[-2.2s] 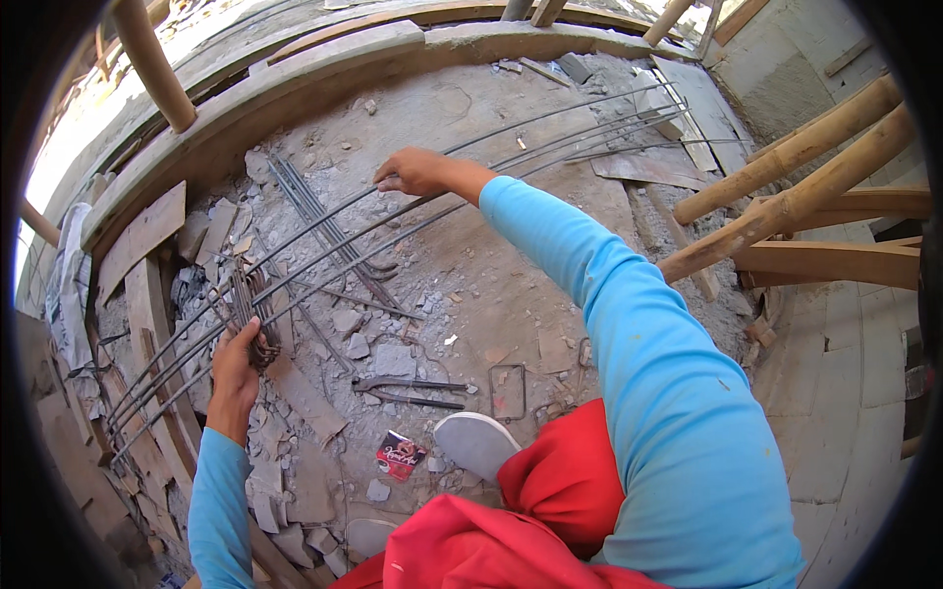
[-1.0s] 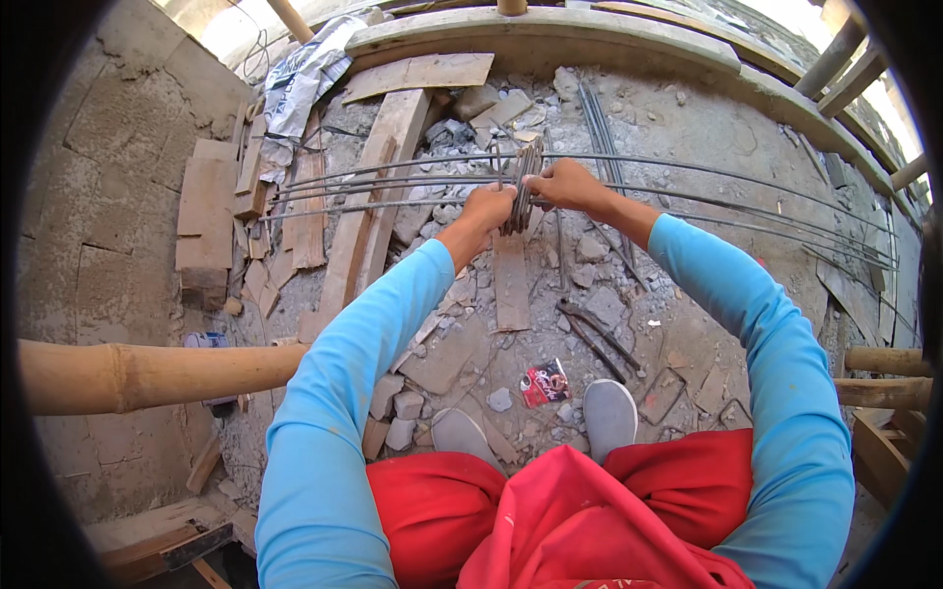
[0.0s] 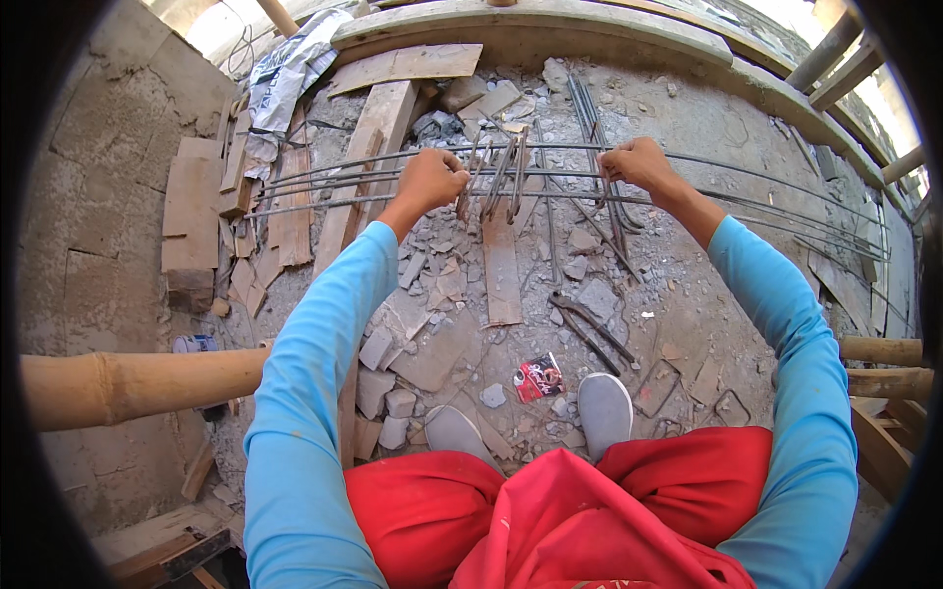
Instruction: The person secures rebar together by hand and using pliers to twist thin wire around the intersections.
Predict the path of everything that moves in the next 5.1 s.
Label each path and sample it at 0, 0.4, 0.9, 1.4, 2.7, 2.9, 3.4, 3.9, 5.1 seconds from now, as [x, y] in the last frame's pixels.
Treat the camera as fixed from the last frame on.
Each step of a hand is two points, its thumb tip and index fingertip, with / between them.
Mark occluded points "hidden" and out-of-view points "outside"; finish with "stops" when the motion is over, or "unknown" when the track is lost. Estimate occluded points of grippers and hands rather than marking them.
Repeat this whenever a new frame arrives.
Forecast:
long steel rebar bundle (cage): [542, 172] [550, 169] [551, 171] [541, 169] [545, 170] [543, 169] [543, 171] [552, 170] [585, 178]
rectangular steel stirrup: [601, 174] [667, 177] [693, 185] [683, 177] [683, 177] [683, 177] [683, 177] [683, 177] [788, 212]
rectangular steel stirrup: hidden hidden hidden hidden [560, 166] [562, 167] [581, 169] [647, 180] [741, 191]
left hand: [467, 174]/[461, 175] [450, 181]/[443, 178] [452, 185]/[440, 188] [475, 177]/[475, 190] [485, 190]/[467, 199] [482, 184]/[467, 192] [507, 194]/[486, 185] [498, 182]/[487, 190] [539, 165]/[537, 169]
right hand: [606, 159]/[609, 171] [673, 172]/[676, 183] [667, 155]/[679, 159] [508, 172]/[525, 191] [561, 168]/[558, 182] [562, 167]/[559, 181] [590, 171]/[589, 185] [652, 187]/[651, 204] [781, 190]/[788, 202]

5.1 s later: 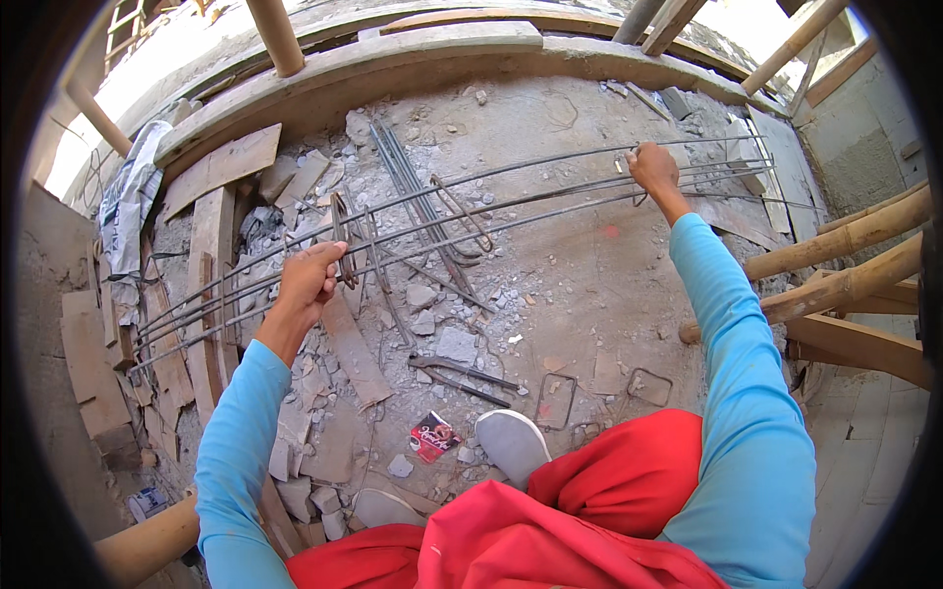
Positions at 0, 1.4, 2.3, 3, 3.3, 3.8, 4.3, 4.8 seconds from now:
long steel rebar bundle (cage): [398, 233] [363, 241] [357, 242] [362, 241] [365, 237] [362, 240] [350, 248] [347, 251]
left hand: [343, 243]/[346, 246] [330, 256]/[331, 259] [333, 269]/[334, 271] [349, 254]/[351, 259] [359, 261]/[357, 262] [393, 257]/[389, 260] [333, 288]/[323, 279] [335, 291]/[327, 289]
right hand: [621, 153]/[633, 160] [376, 245]/[405, 244] [408, 227]/[430, 230] [390, 229]/[397, 243] [443, 192]/[460, 211] [391, 232]/[416, 255] [413, 255]/[446, 247] [422, 263]/[458, 254]

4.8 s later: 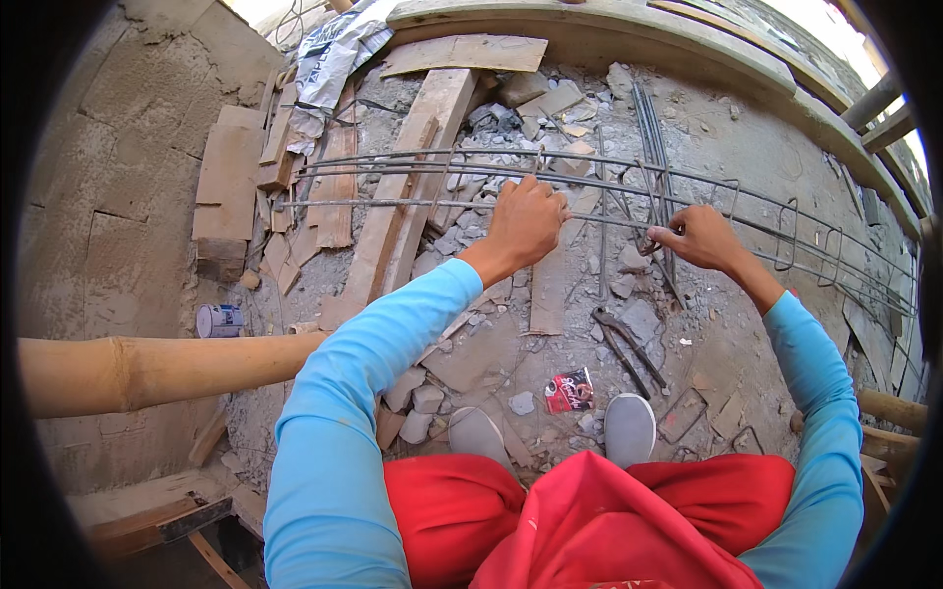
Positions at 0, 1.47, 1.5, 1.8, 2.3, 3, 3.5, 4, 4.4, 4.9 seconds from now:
long steel rebar bundle (cage): [592, 186] [585, 185] [592, 185] [592, 186] [597, 187] [627, 196] [619, 190] [625, 194] [613, 190] [596, 187]
left hand: [567, 215]/[558, 209] [349, 190]/[358, 207] [351, 189]/[360, 206] [366, 181]/[352, 181] [385, 174]/[377, 159] [377, 180]/[373, 167] [366, 182]/[362, 171] [369, 187]/[364, 180] [375, 189]/[366, 182] [390, 189]/[377, 184]
right hand: [653, 232]/[681, 242] [673, 179]/[670, 170] [673, 179]/[670, 170] [678, 174]/[680, 166] [688, 210]/[693, 202] [682, 214]/[687, 212] [683, 214]/[682, 213] [683, 227]/[680, 224] [685, 225]/[681, 220] [693, 221]/[688, 218]

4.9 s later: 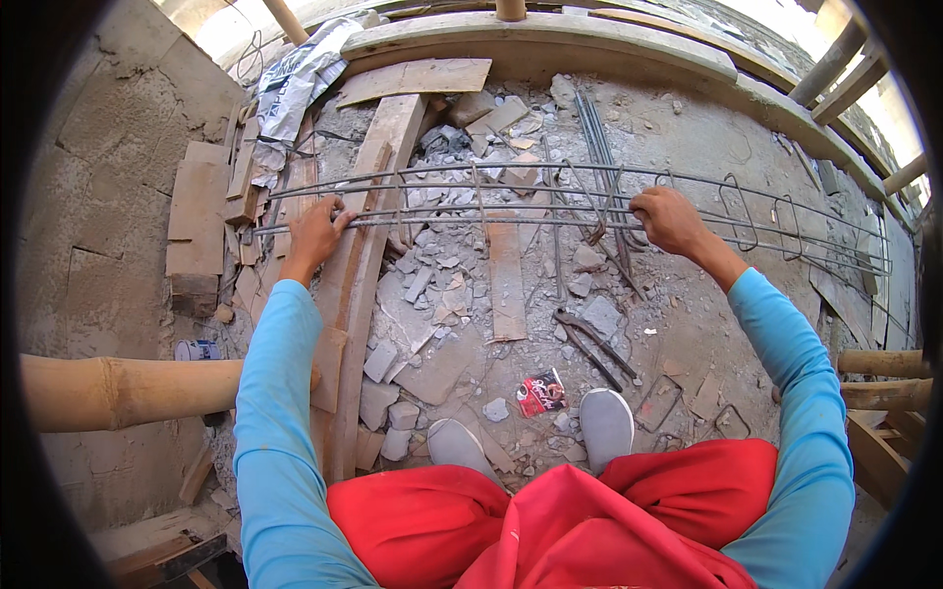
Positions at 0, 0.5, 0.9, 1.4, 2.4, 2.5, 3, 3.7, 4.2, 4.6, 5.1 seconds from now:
long steel rebar bundle (cage): [545, 193] [540, 191] [544, 193] [544, 193] [555, 192] [559, 193] [570, 191] [574, 188] [577, 186] [556, 191] [546, 192]
left hand: [352, 213]/[340, 210] [347, 201]/[341, 188] [349, 181]/[343, 179] [361, 193]/[353, 188] [388, 190]/[388, 167] [382, 192]/[383, 170] [363, 175]/[370, 167] [363, 179]/[374, 164] [369, 174]/[377, 165] [380, 162]/[382, 160] [379, 178]/[384, 172]
right hand: [644, 214]/[639, 212] [643, 199]/[643, 193] [638, 189]/[646, 181] [643, 206]/[651, 199] [654, 195]/[648, 182] [654, 185]/[648, 175] [652, 179]/[645, 180] [660, 173]/[655, 175] [655, 170]/[656, 170] [657, 163]/[656, 153] [653, 175]/[653, 171]

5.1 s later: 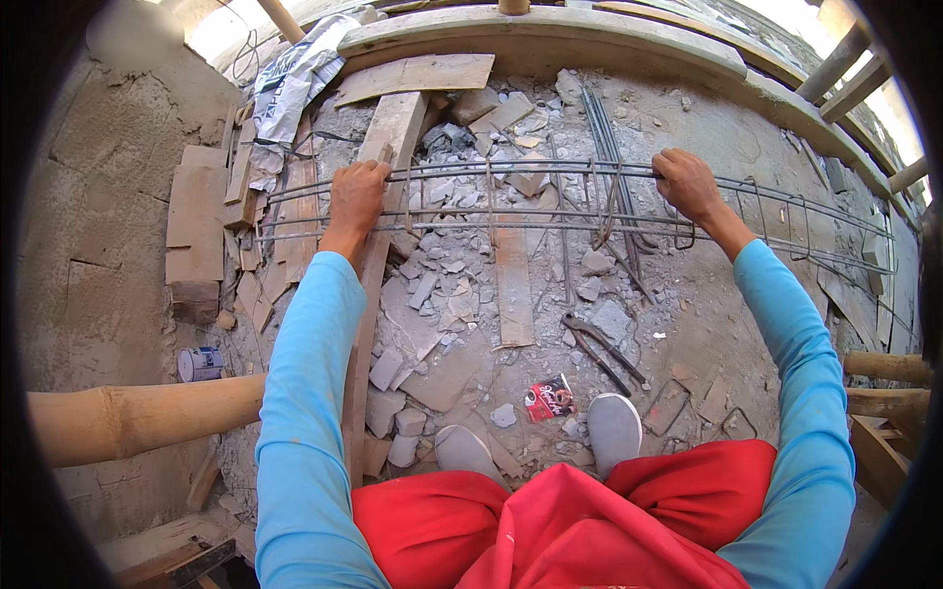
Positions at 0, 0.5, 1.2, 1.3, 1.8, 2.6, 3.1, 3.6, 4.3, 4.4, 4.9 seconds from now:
left hand: [380, 181]/[386, 175] [377, 193]/[386, 187] [388, 194]/[393, 185] [389, 194]/[394, 185] [414, 203]/[395, 208] [419, 205]/[405, 201] [382, 197]/[375, 204] [374, 206]/[366, 214] [381, 205]/[374, 213] stops
right hand: [664, 176]/[664, 172] [669, 195]/[669, 187] [675, 193]/[675, 186] [675, 194]/[675, 188] [662, 201]/[668, 192] [656, 195]/[658, 185] stops

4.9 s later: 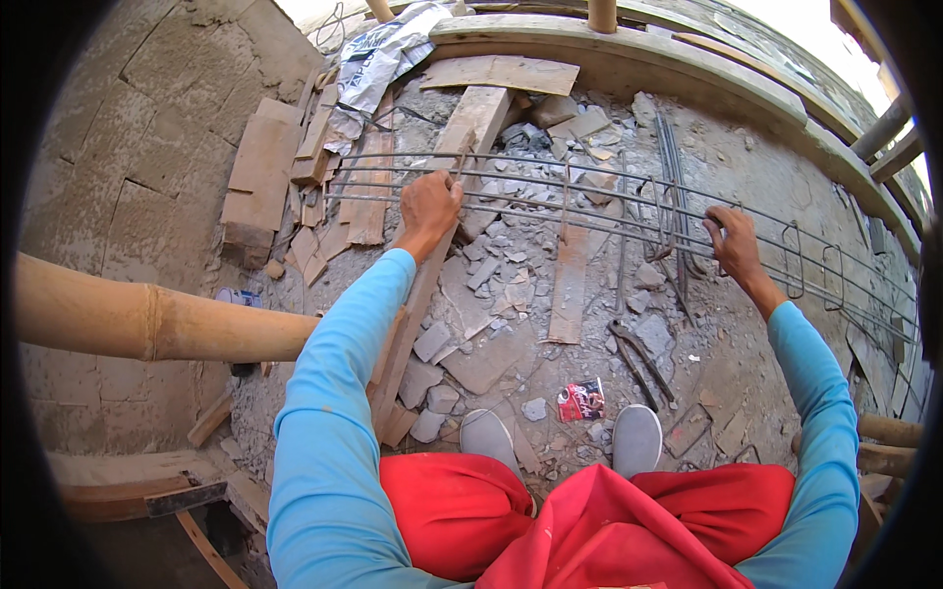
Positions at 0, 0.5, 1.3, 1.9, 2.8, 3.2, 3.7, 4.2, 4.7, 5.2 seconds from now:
thin tie wire: hidden hidden hidden hidden [463, 423] [459, 437] [505, 376] [516, 365] [514, 312] [548, 299]
left hand: [459, 186]/[448, 191] [486, 219]/[480, 205] [481, 233]/[475, 224] [482, 240]/[479, 228] [487, 409]/[480, 401] [459, 437]/[459, 443] [507, 389]/[511, 401] [535, 367]/[535, 357] [507, 316]/[506, 309] [531, 297]/[540, 295]
right hand: [708, 224]/[710, 214] [709, 242]/[715, 231] [701, 273]/[707, 265] [702, 279]/[709, 270] [609, 350]/[610, 342] [559, 408]/[540, 395] [571, 211]/[550, 240] [524, 368]/[522, 325] [609, 334]/[633, 352] [597, 335]/[602, 358]

